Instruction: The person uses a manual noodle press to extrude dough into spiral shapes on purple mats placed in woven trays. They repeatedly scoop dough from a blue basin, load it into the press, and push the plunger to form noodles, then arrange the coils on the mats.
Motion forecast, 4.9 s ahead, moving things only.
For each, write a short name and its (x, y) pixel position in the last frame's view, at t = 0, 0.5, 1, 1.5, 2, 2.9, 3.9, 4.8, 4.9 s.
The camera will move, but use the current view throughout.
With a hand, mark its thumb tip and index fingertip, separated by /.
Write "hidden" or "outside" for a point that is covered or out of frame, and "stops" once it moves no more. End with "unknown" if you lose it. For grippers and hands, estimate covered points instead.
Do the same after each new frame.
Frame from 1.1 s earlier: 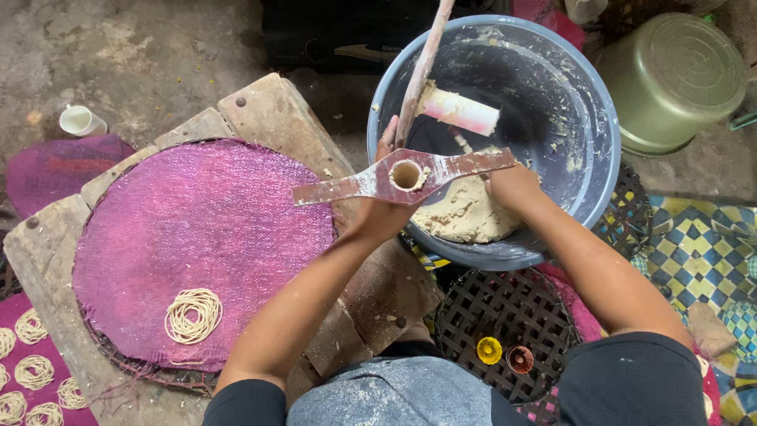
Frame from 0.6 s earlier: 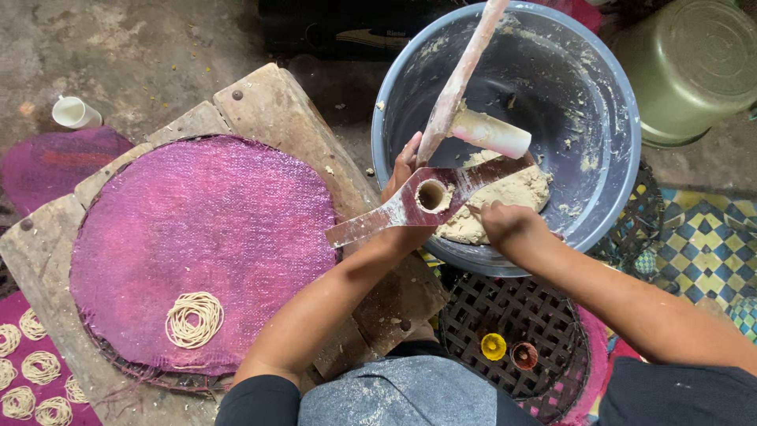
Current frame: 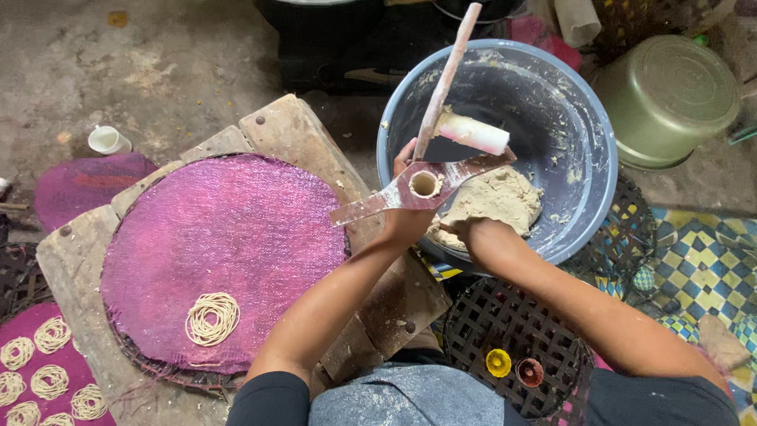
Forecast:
wooden noodle press barrel with handles: (423, 185) (402, 188) (399, 150) (409, 167) (397, 155) (361, 177) (279, 232) (256, 354) (250, 350)
wooden press plunger with white piston: (440, 109) (461, 138) (447, 101) (462, 128) (442, 103) (404, 115) (312, 136) (290, 339) (284, 343)
long wooden spatula: (455, 230) (491, 183) (539, 135) (504, 163) (501, 159) (455, 165) hidden (426, 205) (426, 205)
small lump of dough: hidden (442, 184) (411, 146) (425, 166) (413, 153) (369, 175) (263, 221) hidden hidden
left hand: (451, 185)/(425, 152) (426, 201)/(420, 149) (420, 176)/(419, 148) (421, 185)/(420, 151) (411, 165)/(404, 118) (385, 188)/(365, 136) (300, 259)/(303, 241) (269, 342)/(249, 329) (272, 348)/(247, 331)
right hand: (467, 236)/(456, 227) (497, 185)/(489, 185) (523, 157)/(533, 149) (464, 174)/(460, 169) (469, 168)/(470, 164) (404, 186)/(405, 178) (341, 187)/(329, 99) (281, 334)/(262, 324) (281, 344)/(256, 333)

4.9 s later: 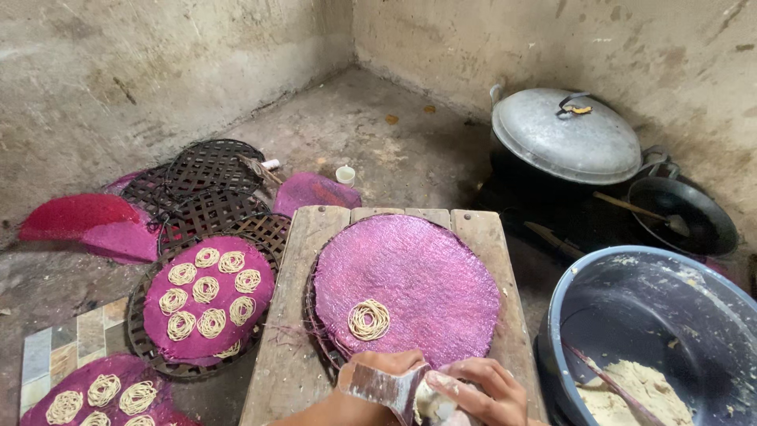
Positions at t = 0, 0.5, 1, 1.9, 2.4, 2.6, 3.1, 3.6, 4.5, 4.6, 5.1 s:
wooden noodle press barrel with handles: (408, 394) (458, 317) (520, 318) (407, 347) (381, 323) (390, 301) (387, 294) (390, 292) (349, 275) (362, 268) (358, 256)
wooden press plunger with white piston: (447, 409) (508, 339) (568, 345) (441, 309) (405, 296) (414, 280) (411, 275) (418, 281) (368, 255) (376, 247) (373, 238)
left hand: (425, 407)/(414, 378) (391, 296)/(399, 270) (343, 236)/(350, 242) (329, 271)/(365, 237) (312, 260)/(321, 253) (320, 250)/(329, 244) (315, 242)/(330, 238) (355, 285)/(366, 285) (266, 227)/(290, 228) (276, 227)/(297, 227) (273, 218)/(297, 218)
right hand: (439, 409)/(434, 384) (490, 408)/(479, 350) (521, 397)/(504, 346) (478, 326)/(463, 383) (439, 318)/(456, 316) (440, 301)/(465, 308) (439, 298)/(455, 302) (438, 298)/(443, 290) (390, 263)/(409, 287) (396, 257)/(417, 280) (395, 248)/(415, 262)

